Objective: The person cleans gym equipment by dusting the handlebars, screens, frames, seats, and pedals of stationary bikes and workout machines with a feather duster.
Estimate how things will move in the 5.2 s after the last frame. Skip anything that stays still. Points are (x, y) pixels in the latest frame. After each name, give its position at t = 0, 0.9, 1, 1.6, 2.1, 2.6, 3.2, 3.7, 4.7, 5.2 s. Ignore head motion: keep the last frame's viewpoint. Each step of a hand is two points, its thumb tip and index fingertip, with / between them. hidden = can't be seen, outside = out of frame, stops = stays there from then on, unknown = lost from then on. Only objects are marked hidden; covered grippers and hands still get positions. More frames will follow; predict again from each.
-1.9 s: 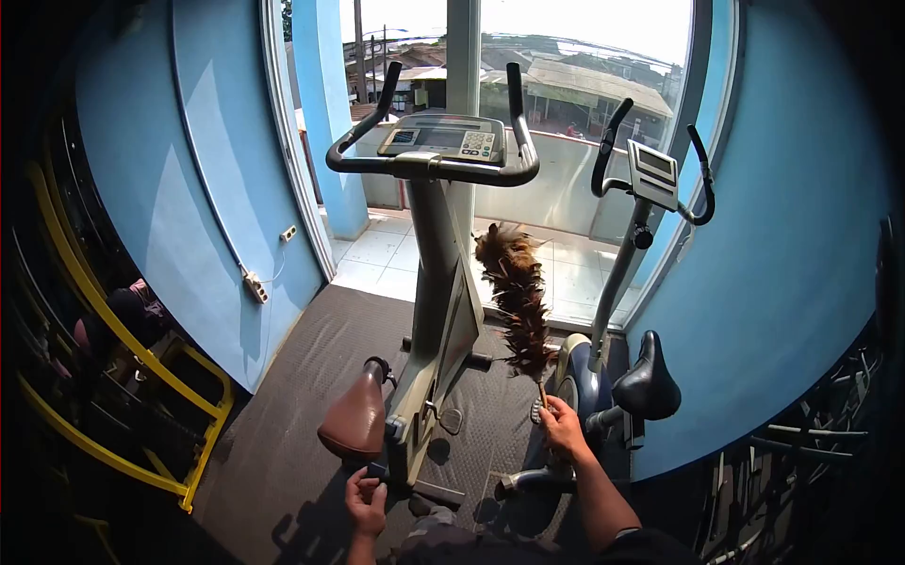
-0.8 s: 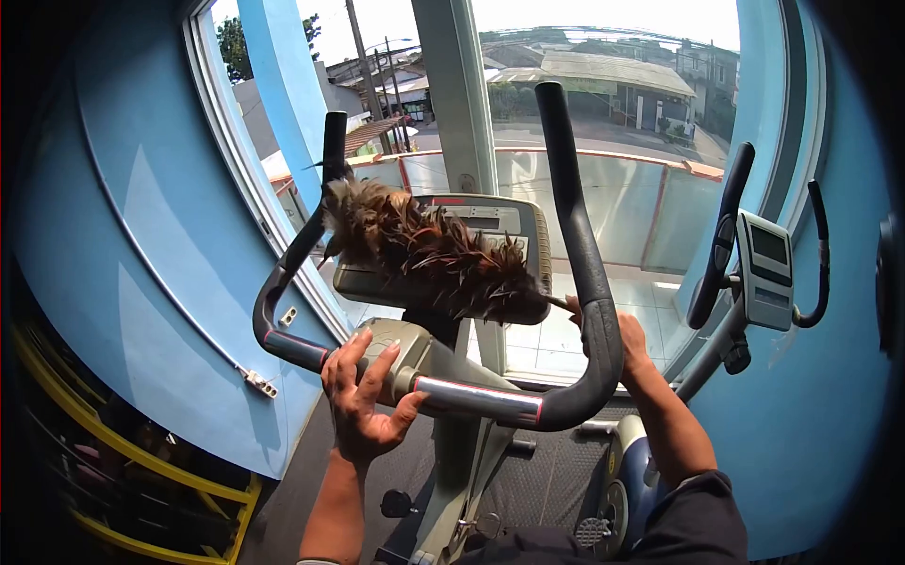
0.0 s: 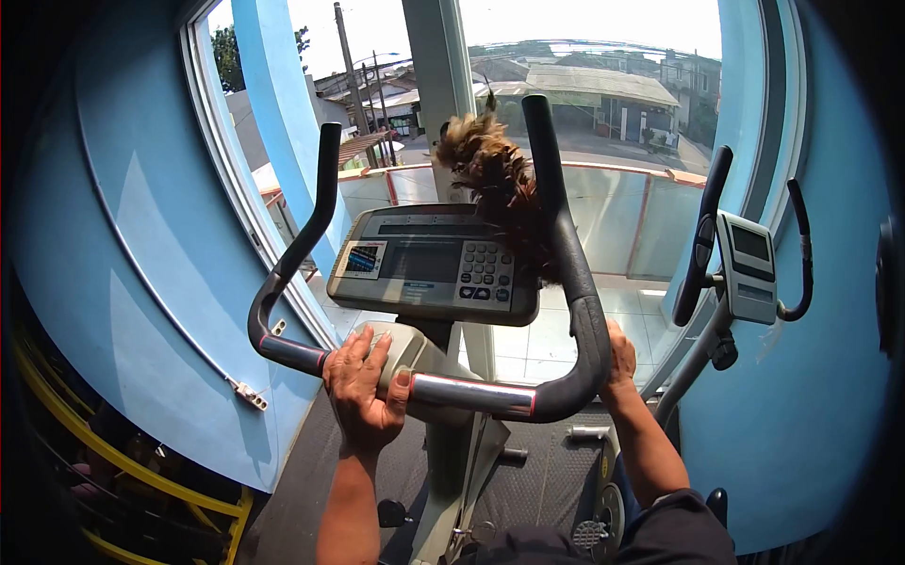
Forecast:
brown feather duster: (512, 198) (501, 412) (505, 411) (546, 416) (543, 421) (526, 396) (499, 362) (499, 366) (532, 433) (499, 488)
left hand: (406, 377)/(384, 341) (409, 377)/(391, 346) (408, 375)/(394, 346) (393, 377)/(382, 345) (392, 380)/(384, 350) (511, 427)/(511, 403) (486, 399)/(481, 367) (470, 409)/(470, 368) stops
right hand: (581, 339)/(589, 324) (542, 476)/(538, 468) (548, 474)/(546, 468) (565, 459)/(566, 462) (575, 468)/(574, 470) (571, 458)/(566, 455) (552, 390)/(547, 391) (534, 378)/(532, 377) (517, 464)/(517, 464) (477, 497)/(475, 499)

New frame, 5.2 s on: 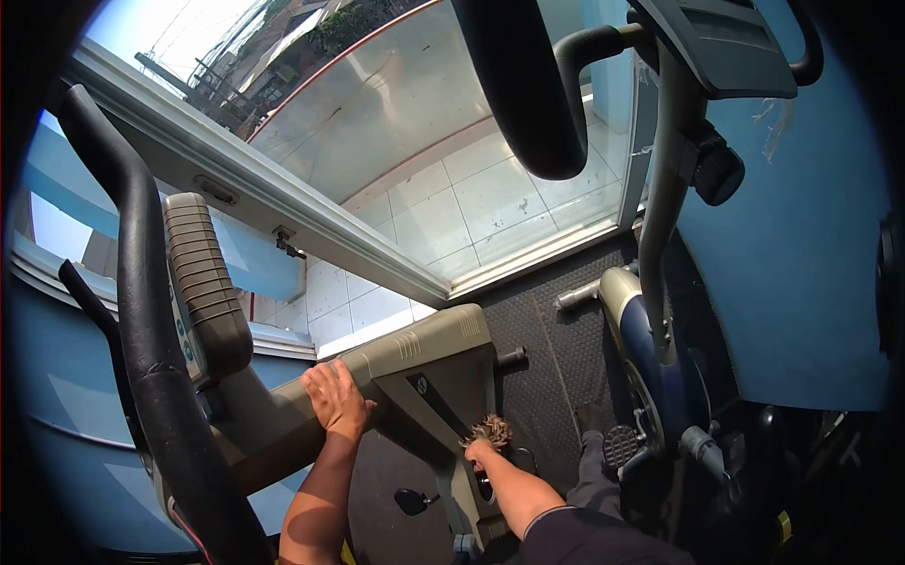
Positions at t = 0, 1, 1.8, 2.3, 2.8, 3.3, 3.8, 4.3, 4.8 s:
brown feather duster: (489, 435) (503, 399) (456, 444) (441, 475) (445, 483) (485, 529) (497, 533) (520, 526) (523, 531)
left hand: (371, 404)/(334, 366) (372, 405)/(337, 368) (370, 511)/(348, 476) outside/(415, 542) outside outside outside stops
right hand: (467, 459)/(470, 458) (492, 441)/(495, 438) (442, 512)/(453, 500) (459, 539)/(465, 532) (477, 555)/(483, 545) outside outside outside outside

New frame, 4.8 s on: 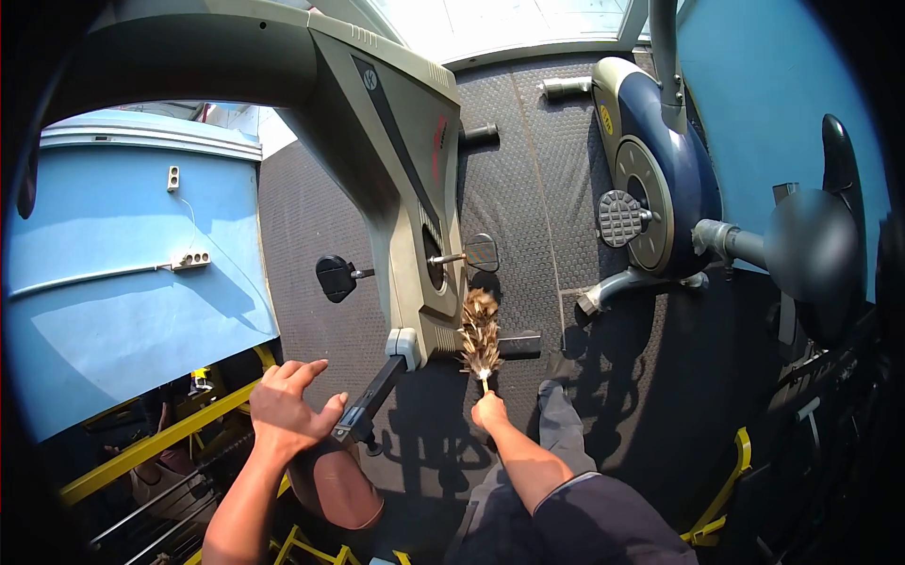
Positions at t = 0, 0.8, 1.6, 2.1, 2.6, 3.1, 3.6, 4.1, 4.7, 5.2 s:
brown feather duster: (481, 339) (449, 379) (430, 472) (307, 422) (322, 405) (313, 359) (322, 370) (340, 268) (277, 179) (157, 192)
left hand: (339, 400)/(321, 367) (328, 398)/(310, 368) (351, 541)/(310, 522) (342, 541)/(313, 528) (316, 519)/(304, 518) (224, 448)/(219, 432) (180, 370)/(185, 346) (159, 273)/(167, 252) (131, 165)/(136, 140) unknown
right hand: (483, 403)/(487, 399) (468, 463)/(471, 454) (453, 512)/(462, 498) (421, 525)/(428, 508) (396, 502)/(405, 488) (335, 460)/(346, 451) (293, 396)/(300, 393) (287, 293)/(296, 292) (234, 242)/(243, 240) (151, 223)/(160, 218)

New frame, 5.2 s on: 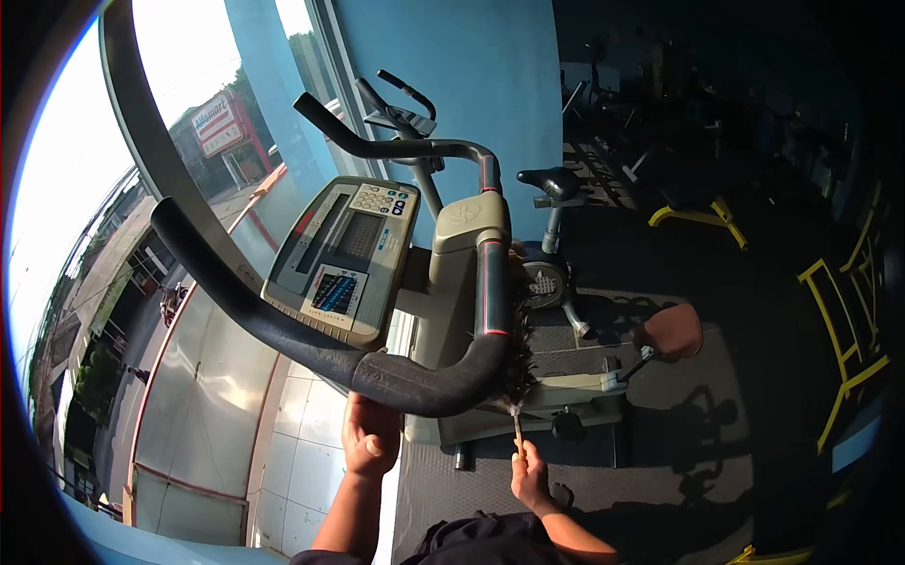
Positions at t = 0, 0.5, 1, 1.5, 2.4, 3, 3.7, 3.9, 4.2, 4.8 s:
brown feather duster: (518, 370) (503, 315) (511, 417) (510, 425) (524, 435) (529, 438) (607, 432) (619, 405) (616, 395) (616, 463)
left hand: (375, 447)/(378, 359) (370, 379)/(348, 339) (369, 372)/(346, 349) (368, 369)/(345, 347) unknown
right hand: (515, 455)/(515, 444) (593, 438)/(597, 428) (560, 450)/(561, 444) (519, 463)/(524, 455) unknown

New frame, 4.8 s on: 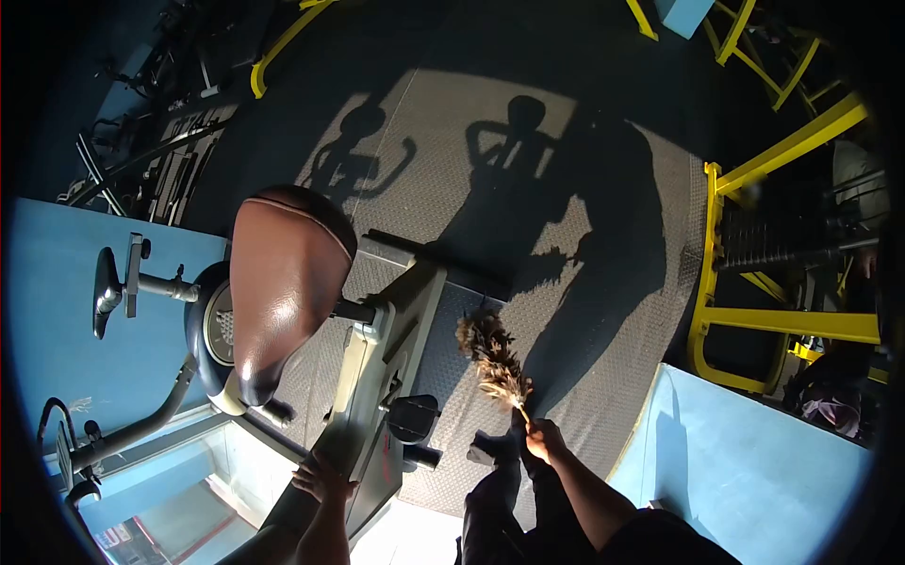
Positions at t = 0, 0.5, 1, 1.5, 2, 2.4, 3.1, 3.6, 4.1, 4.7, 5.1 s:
brown feather duster: (496, 363) (577, 262) (529, 131) (373, 53) (318, 149) (229, 52) (116, 179) (134, 255) (140, 320) (153, 350) (154, 379)
left hand: (358, 485)/(310, 453) (320, 417)/(317, 402) (170, 247)/(174, 247) (283, 170)/(268, 189) (251, 170)/(248, 194) (197, 86)/(190, 109) (100, 211)/(88, 241) (97, 278)/(91, 308) (95, 279)/(90, 309) (86, 311)/(91, 336) (94, 317)/(98, 341)
right hand: (523, 434)/(525, 436) (623, 375)/(619, 385) (632, 252)/(630, 255) (536, 12)/(536, 17) (389, 43)/(388, 50) (288, 1)/outside (150, 108)/(152, 113) (136, 214)/(141, 217) (131, 278)/(136, 279) (135, 338)/(139, 338) (135, 343)/(139, 346)

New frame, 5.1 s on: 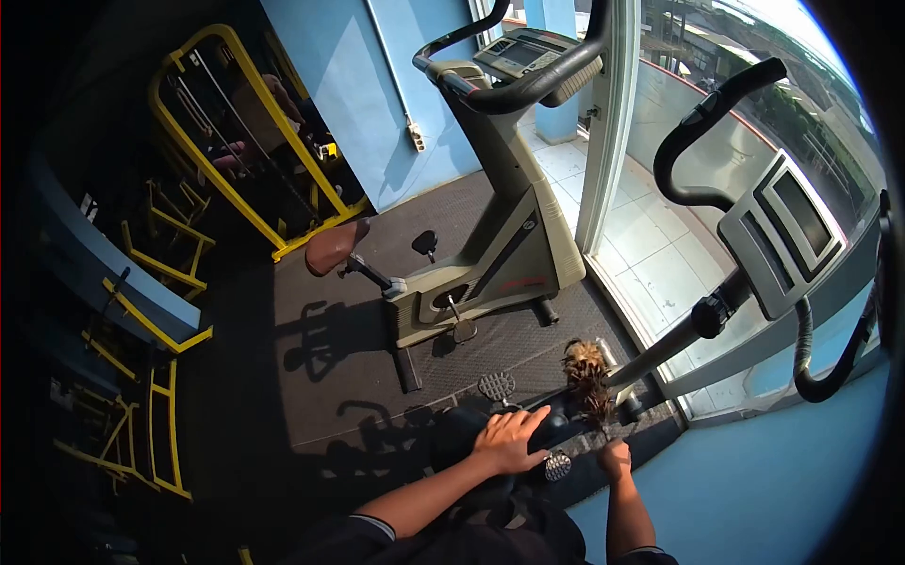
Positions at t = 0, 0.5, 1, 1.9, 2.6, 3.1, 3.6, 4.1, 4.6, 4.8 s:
brown feather duster: (591, 384) (518, 396) (583, 381) (570, 444) (566, 454) (600, 441) (638, 390) (609, 433) (583, 452) (544, 472)
left hand: (542, 454)/(545, 408) (545, 453)/(546, 408) (548, 450)/(552, 405) (550, 456)/(557, 411) (546, 461)/(559, 422) (561, 449)/(579, 409) (604, 453)/(616, 431) (601, 456)/(605, 439) (593, 454)/(594, 437) (596, 451)/(596, 433)
right hand: (599, 450)/(606, 448) (581, 449)/(580, 445) (586, 410)/(587, 408) (570, 519)/(570, 519) (502, 484)/(499, 483) (549, 472)/(546, 471) (622, 437)/(620, 433) (576, 447)/(574, 446) (547, 465)/(546, 465) (494, 493)/(492, 496)

